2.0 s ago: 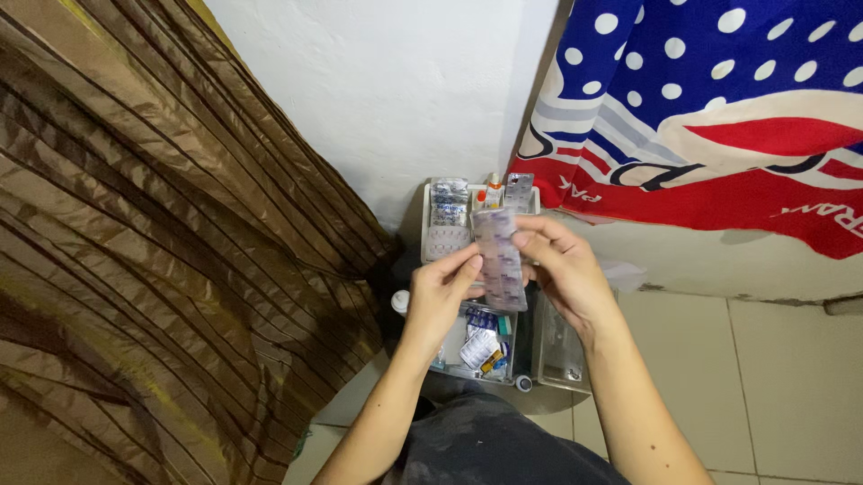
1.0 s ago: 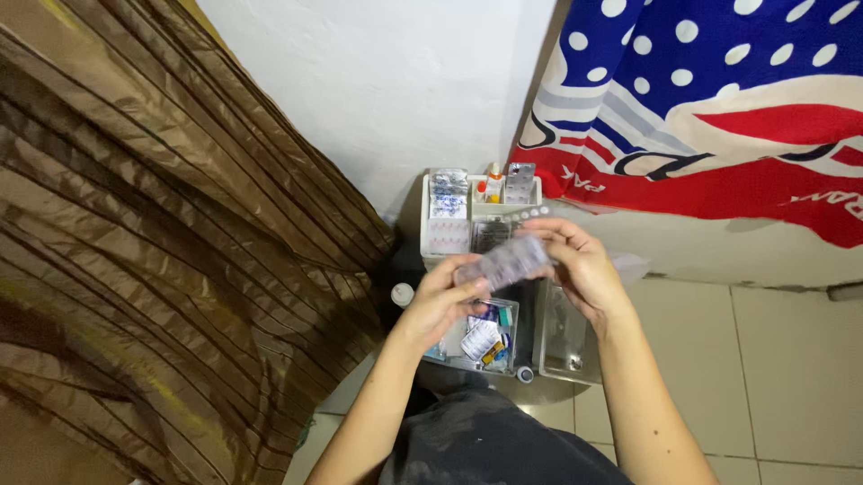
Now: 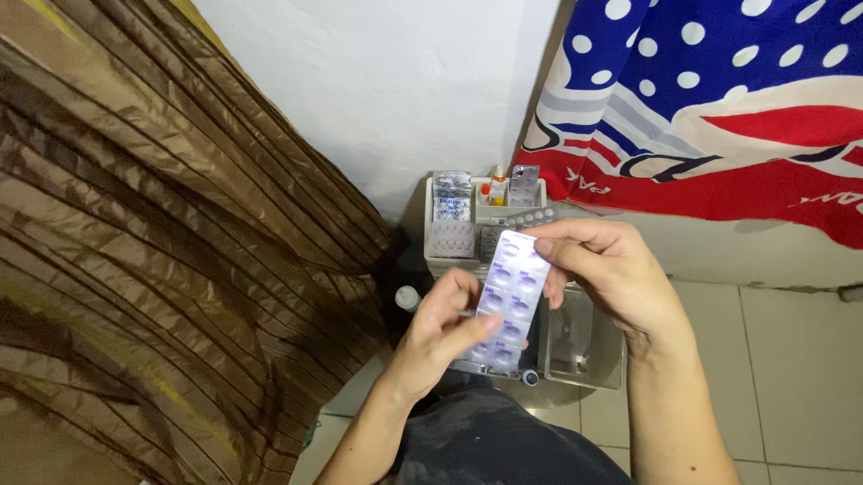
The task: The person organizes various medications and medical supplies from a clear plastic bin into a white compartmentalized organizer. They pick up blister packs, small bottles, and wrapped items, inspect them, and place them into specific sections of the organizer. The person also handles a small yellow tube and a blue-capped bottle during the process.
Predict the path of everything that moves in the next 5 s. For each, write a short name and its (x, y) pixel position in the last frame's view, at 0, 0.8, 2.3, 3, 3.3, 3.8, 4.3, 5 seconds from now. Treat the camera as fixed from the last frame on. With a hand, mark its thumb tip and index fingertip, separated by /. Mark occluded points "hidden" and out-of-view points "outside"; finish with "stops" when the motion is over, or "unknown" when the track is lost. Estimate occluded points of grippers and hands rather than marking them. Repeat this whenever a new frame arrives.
long purple-printed blister pack of orange tablets: (510, 300) (497, 300) (479, 306) (499, 279) (496, 309) (494, 289) (512, 205) (475, 200)
left hand: (494, 317)/(486, 301) (500, 279)/(511, 280) (473, 270)/(488, 264) (484, 290)/(478, 272) (507, 311)/(507, 279) (494, 297)/(516, 293) (459, 304)/(471, 293) (465, 352)/(465, 341)
right hand: (545, 247)/(525, 240) (517, 272)/(517, 257) (490, 297)/(488, 272) (512, 311)/(505, 263) (522, 263)/(515, 259) (531, 245)/(520, 236) (538, 191)/(533, 180) (492, 191)/(478, 170)

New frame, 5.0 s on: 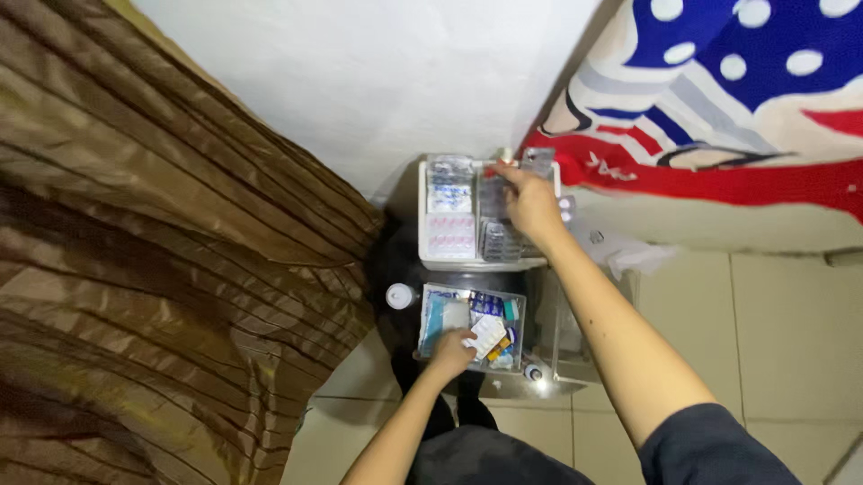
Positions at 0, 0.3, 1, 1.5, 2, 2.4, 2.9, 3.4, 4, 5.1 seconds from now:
silver-white blister pack: (485, 335) (487, 336) (486, 293) (529, 318) (516, 301) (504, 307) (501, 327) (485, 306) (456, 242) (470, 249)
left hand: (474, 350)/(474, 337) (479, 350)/(470, 324) (468, 296)/(471, 282) (497, 330)/(500, 298) (494, 292)/(489, 263) (480, 296)/(483, 262) (431, 289)/(498, 264) (456, 294)/(471, 266) (443, 243)/(436, 242) (486, 346)/(485, 340)
right hand: (513, 186)/(496, 161) (559, 233)/(559, 205) (508, 292)/(506, 270) (574, 284)/(561, 266) (520, 329)/(529, 283) (499, 332)/(509, 293) (522, 345)/(508, 328) (491, 331)/(498, 307) (522, 361)/(516, 343) (556, 413)/(548, 396)

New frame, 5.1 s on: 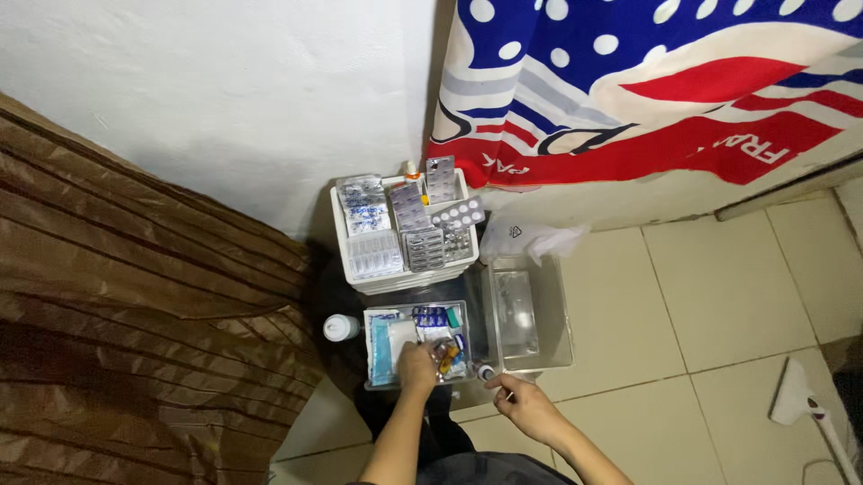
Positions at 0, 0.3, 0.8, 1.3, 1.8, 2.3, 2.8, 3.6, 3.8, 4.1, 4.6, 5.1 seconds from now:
blister pack of red capsules: (437, 354) (424, 335) (410, 320) (418, 325) (421, 314) (413, 304) (343, 236) (309, 251) (263, 236) (295, 241) (384, 291) (376, 308)
left hand: (431, 354)/(430, 348) (419, 335)/(415, 329) (401, 315)/(405, 310) (401, 299)/(403, 298) (405, 306)/(410, 296) (388, 275)/(410, 271) (330, 232)/(337, 216) (290, 240)/(299, 224) (254, 234)/(261, 219) (277, 238)/(279, 223) (351, 257)/(365, 240) (352, 259)/(369, 234)
right hand: (499, 401)/(490, 387) (482, 383)/(470, 366) (449, 298)/(443, 282) (429, 290)/(427, 248) (432, 286)/(432, 256) (430, 316)/(411, 294) (425, 238)/(440, 193) (434, 217)/(450, 180) (467, 224)/(476, 195) (461, 228)/(471, 200) (426, 231)/(414, 218) (433, 222)/(419, 208)

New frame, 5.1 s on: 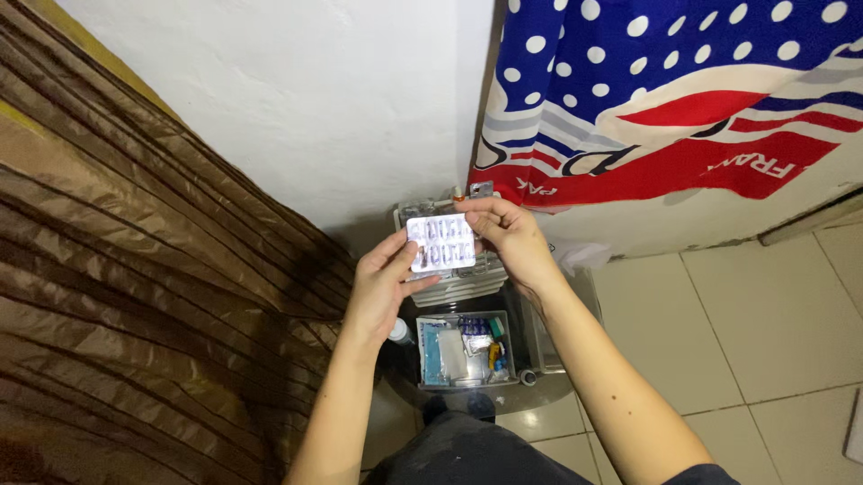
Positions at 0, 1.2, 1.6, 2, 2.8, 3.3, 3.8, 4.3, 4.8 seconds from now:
blister pack of red capsules: (441, 242) (436, 264) (462, 268) (463, 274) (462, 261) (439, 263) (406, 259) (420, 235) (413, 239)
left hand: (412, 244)/(423, 230) (406, 235)/(427, 230) (450, 295)/(448, 265) (471, 310)/(471, 292) (472, 298)/(437, 250) (416, 264)/(446, 255) (397, 262)/(398, 258) (413, 234)/(414, 226) (401, 229)/(395, 209)
right hand: (470, 217)/(459, 209) (466, 286)/(453, 266) (470, 233)/(465, 220) (437, 237)/(437, 238) (454, 229)/(451, 232) (477, 229)/(461, 227) (513, 245)/(503, 238) (520, 287)/(511, 280) (514, 300)/(505, 293)

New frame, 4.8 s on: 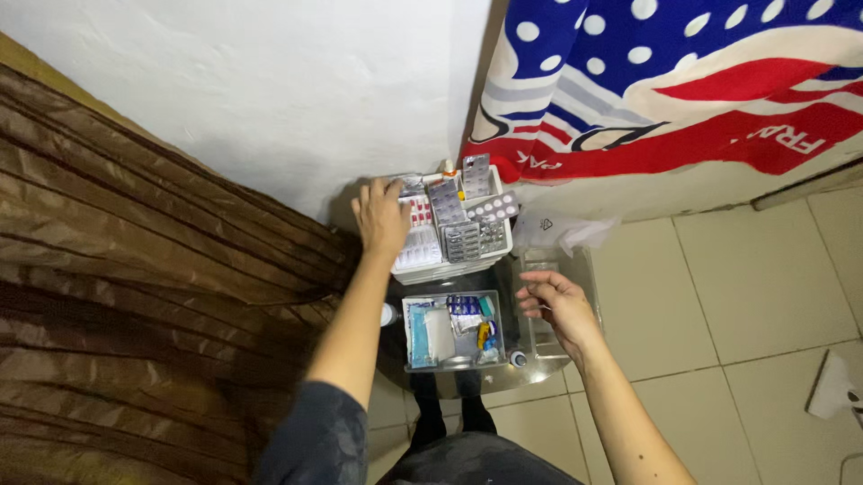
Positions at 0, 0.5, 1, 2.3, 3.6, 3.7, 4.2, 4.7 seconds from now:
blue blister pack: (462, 306) (462, 306) (470, 307) (496, 268) (510, 290) (509, 293) (502, 264) (504, 258)
left hand: (406, 207)/(398, 184) (446, 353)/(446, 337) (419, 366)/(414, 347) (477, 274)/(479, 261) (490, 283)/(484, 272) (490, 284)/(484, 272) (483, 282)/(464, 252) (490, 274)/(497, 259)
right hand: (534, 289)/(524, 280) (495, 325)/(489, 318) (484, 341)/(482, 325) (519, 281)/(512, 270) (530, 265)/(521, 273) (528, 265)/(521, 264) (522, 268)/(522, 262) (537, 265)/(532, 269)

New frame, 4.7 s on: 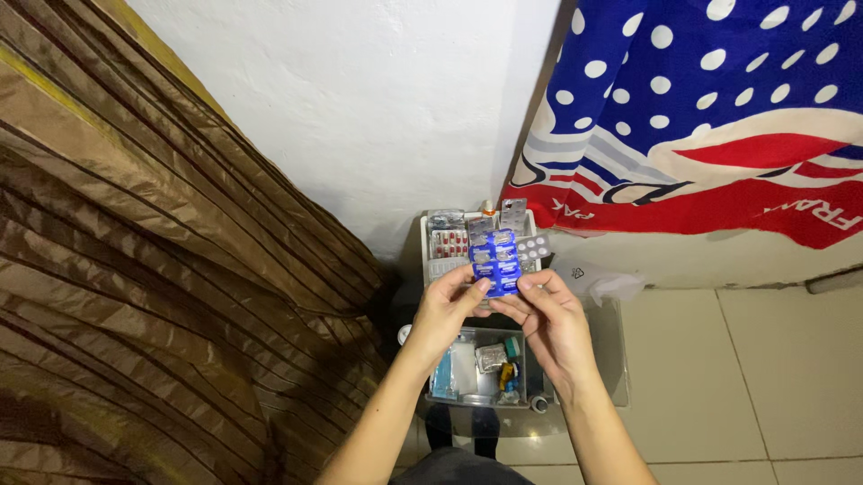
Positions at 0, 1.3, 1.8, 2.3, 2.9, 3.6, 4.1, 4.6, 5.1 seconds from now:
blue blister pack: (495, 263) (489, 263) (489, 264) (492, 264) (493, 265) (432, 259) (446, 277) stops
left hand: (486, 282)/(495, 272) (478, 280)/(488, 273) (478, 280)/(488, 271) (475, 276)/(488, 271) (474, 275)/(490, 271) (422, 270)/(418, 260) (435, 281)/(428, 264) (416, 364)/(413, 345) (420, 379)/(418, 363)
right hand: (529, 281)/(524, 284) (521, 285)/(513, 288) (523, 284)/(515, 287) (530, 285)/(524, 290) (534, 287)/(526, 291) (565, 298)/(556, 293) (533, 351)/(529, 346) (497, 361)/(496, 353) (483, 374)/(481, 366)

